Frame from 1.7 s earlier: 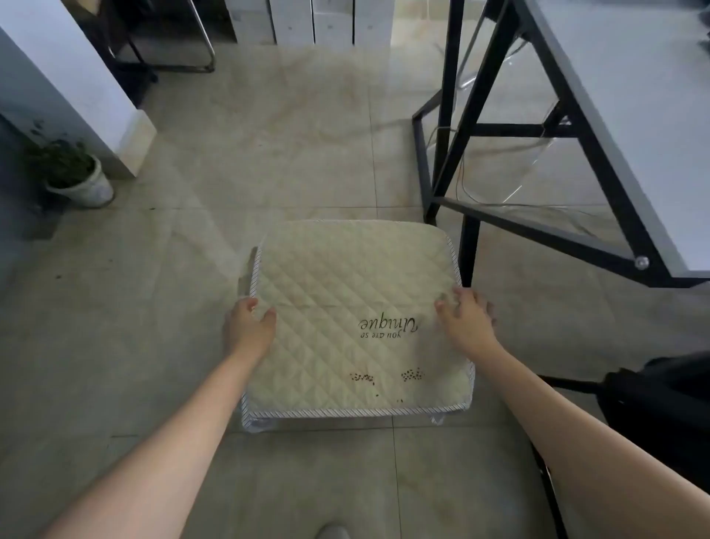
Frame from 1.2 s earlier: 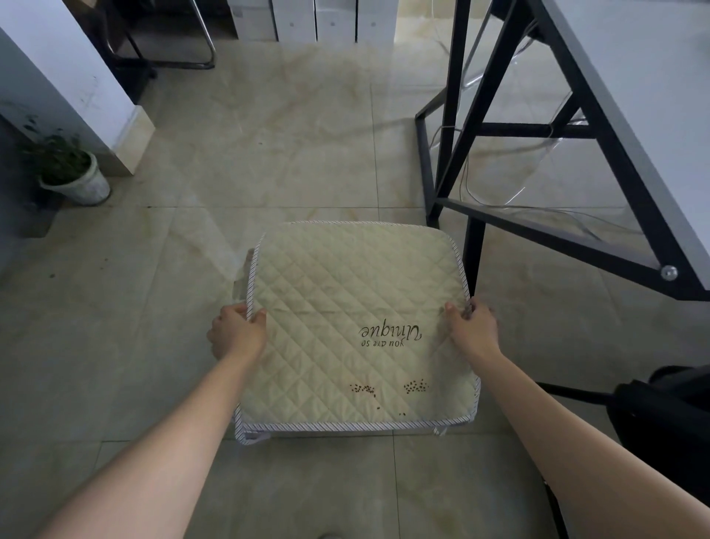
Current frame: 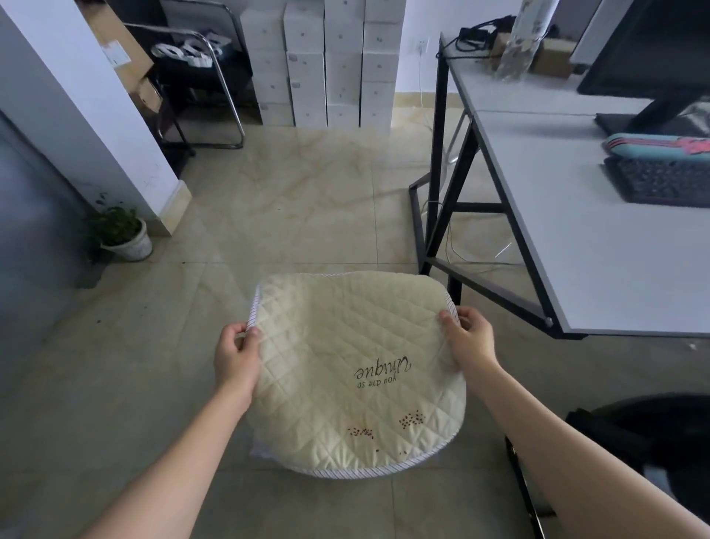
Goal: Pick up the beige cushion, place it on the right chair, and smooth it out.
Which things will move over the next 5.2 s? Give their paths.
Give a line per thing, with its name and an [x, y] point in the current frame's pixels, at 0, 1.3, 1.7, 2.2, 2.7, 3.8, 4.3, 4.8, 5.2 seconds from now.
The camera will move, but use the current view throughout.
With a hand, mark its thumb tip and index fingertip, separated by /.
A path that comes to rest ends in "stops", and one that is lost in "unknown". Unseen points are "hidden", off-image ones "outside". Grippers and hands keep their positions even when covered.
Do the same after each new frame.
beige quilted cushion: [355, 370] outside hidden hidden hidden outside outside outside outside
left hand: [254, 326]/[251, 326] outside unknown
right hand: [445, 307]/[446, 310] outside unknown

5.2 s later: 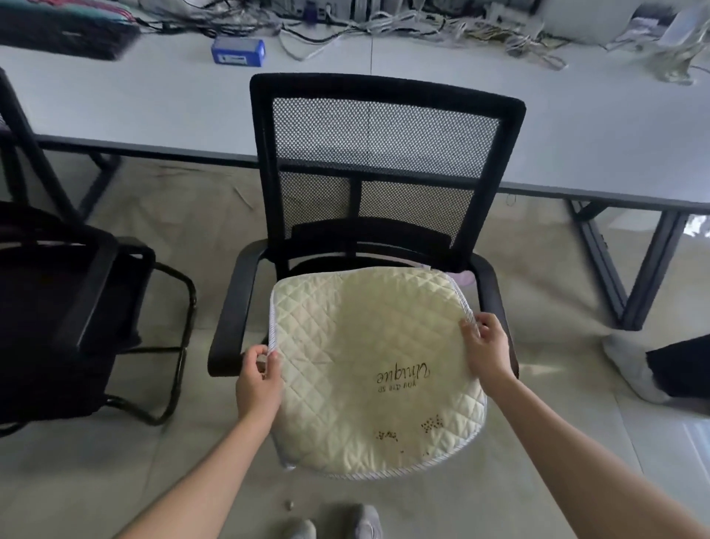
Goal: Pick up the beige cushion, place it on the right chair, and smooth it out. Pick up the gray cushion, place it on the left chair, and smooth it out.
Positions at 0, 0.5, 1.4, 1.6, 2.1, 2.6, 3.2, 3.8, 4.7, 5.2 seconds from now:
beige quilted cushion: [377, 368] [363, 350] stops
left hand: [273, 350]/[271, 352] [283, 347]/[279, 348] [347, 302]/[339, 283] [329, 304]/[320, 284] [359, 356]/[354, 335] [308, 364]/[296, 345] [323, 395]/[314, 372] [305, 356]/[310, 353] outside outside
right hand: [462, 316]/[465, 320] [433, 318]/[439, 319] [356, 299]/[357, 279] [372, 296]/[377, 276] [363, 355]/[364, 339] [411, 352]/[416, 333] [409, 382]/[415, 362] [399, 345]/[401, 349] outside outside

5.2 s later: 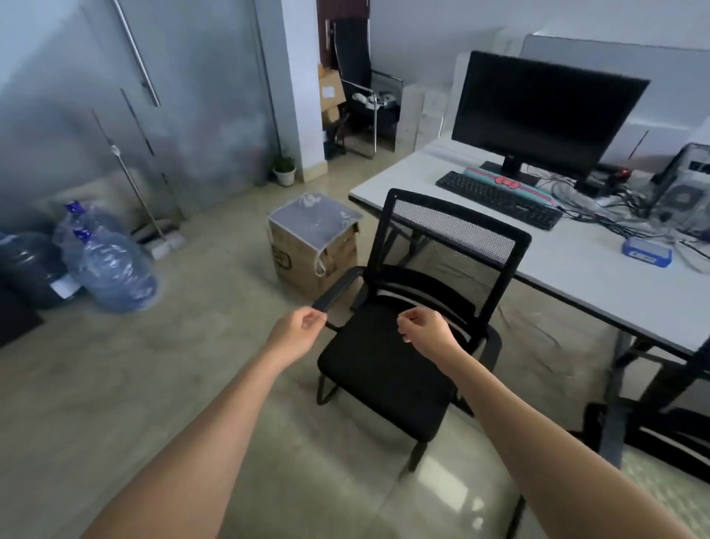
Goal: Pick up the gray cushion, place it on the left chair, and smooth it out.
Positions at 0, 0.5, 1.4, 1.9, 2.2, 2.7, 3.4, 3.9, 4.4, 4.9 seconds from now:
left hand: [325, 314]/[323, 318] [247, 260]/[246, 267] [192, 190]/[195, 198] [205, 178]/[206, 186] [220, 164]/[222, 171] [256, 157]/[257, 164] [287, 182]/[287, 188] [293, 197]/[294, 199] [293, 200]/[291, 201] [294, 185]/[293, 188]
right hand: [398, 317]/[396, 319] [301, 251]/[303, 260] [240, 191]/[243, 200] [245, 187]/[246, 194] [259, 173]/[260, 180] [288, 167]/[288, 175] [318, 191]/[319, 199] [328, 212]/[331, 219] [336, 219]/[344, 229] [337, 204]/[338, 210]

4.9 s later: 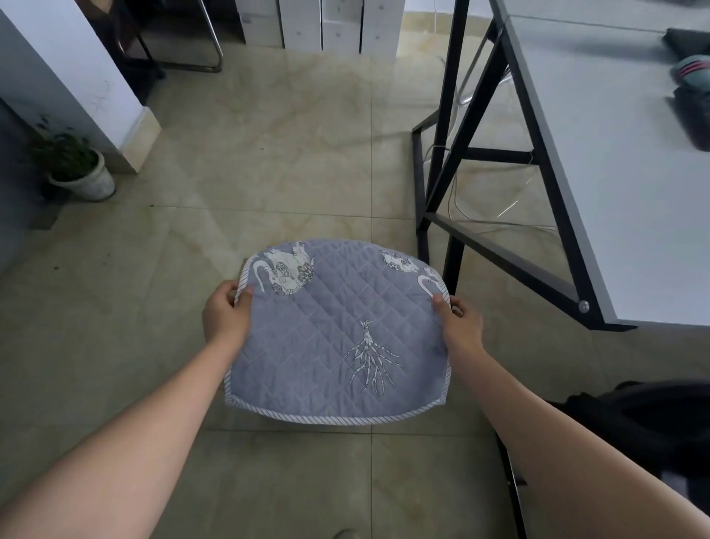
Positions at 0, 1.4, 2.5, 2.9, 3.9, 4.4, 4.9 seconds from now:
gray quilted cushion: [341, 331] [441, 523] outside outside outside outside outside
left hand: [249, 285]/[246, 289] [222, 520]/[229, 523] outside outside outside outside outside
right hand: [435, 293]/[435, 301] [621, 410]/[596, 419] outside outside outside outside outside

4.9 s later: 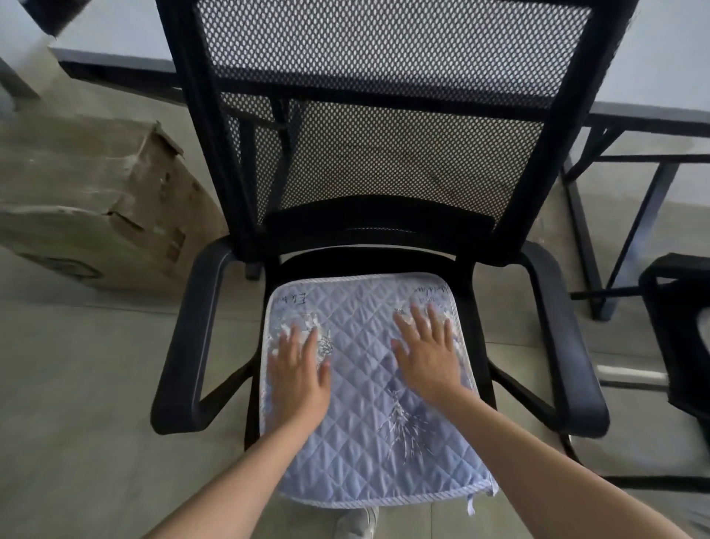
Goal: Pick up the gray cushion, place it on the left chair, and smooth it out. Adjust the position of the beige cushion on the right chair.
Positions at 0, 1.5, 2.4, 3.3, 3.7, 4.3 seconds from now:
left hand: [326, 355]/[312, 326] [322, 421]/[311, 387] [334, 436]/[310, 386] outside/[689, 493] outside outside
right hand: [394, 334]/[398, 304] [423, 406]/[429, 372] [423, 421]/[428, 375] outside outside outside

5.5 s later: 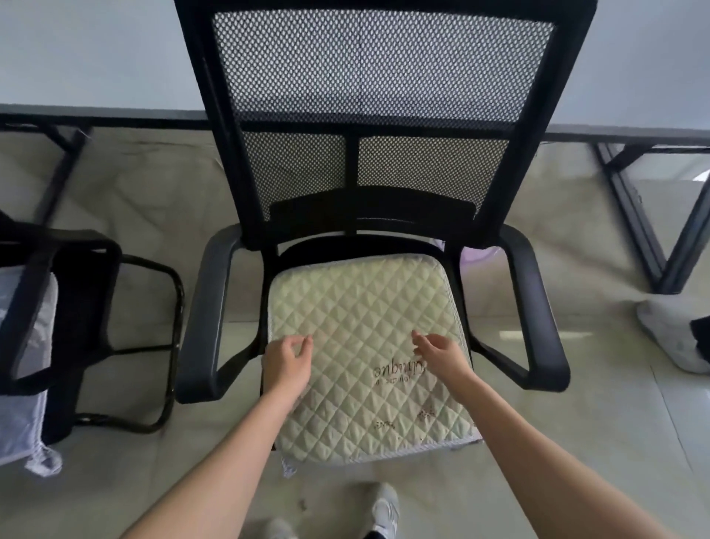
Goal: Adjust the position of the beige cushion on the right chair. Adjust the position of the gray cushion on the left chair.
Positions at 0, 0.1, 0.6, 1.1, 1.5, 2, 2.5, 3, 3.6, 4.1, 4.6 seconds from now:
beige quilted cushion: [368, 356] [368, 356] [369, 359] [369, 355] [370, 354] [376, 335] stops
left hand: [310, 333]/[304, 339] [296, 337]/[283, 338] [271, 354]/[263, 348] [278, 337]/[271, 334] [276, 338]/[272, 334] [274, 331]/[269, 328] [186, 305]/[190, 306] outside outside outside outside
right hand: [412, 330]/[412, 341] [418, 328]/[419, 337] [446, 319]/[455, 329] [461, 327]/[460, 331] [457, 326]/[458, 328] [452, 318]/[454, 321] [332, 302]/[338, 302] [12, 354]/[54, 358] outside outside outside

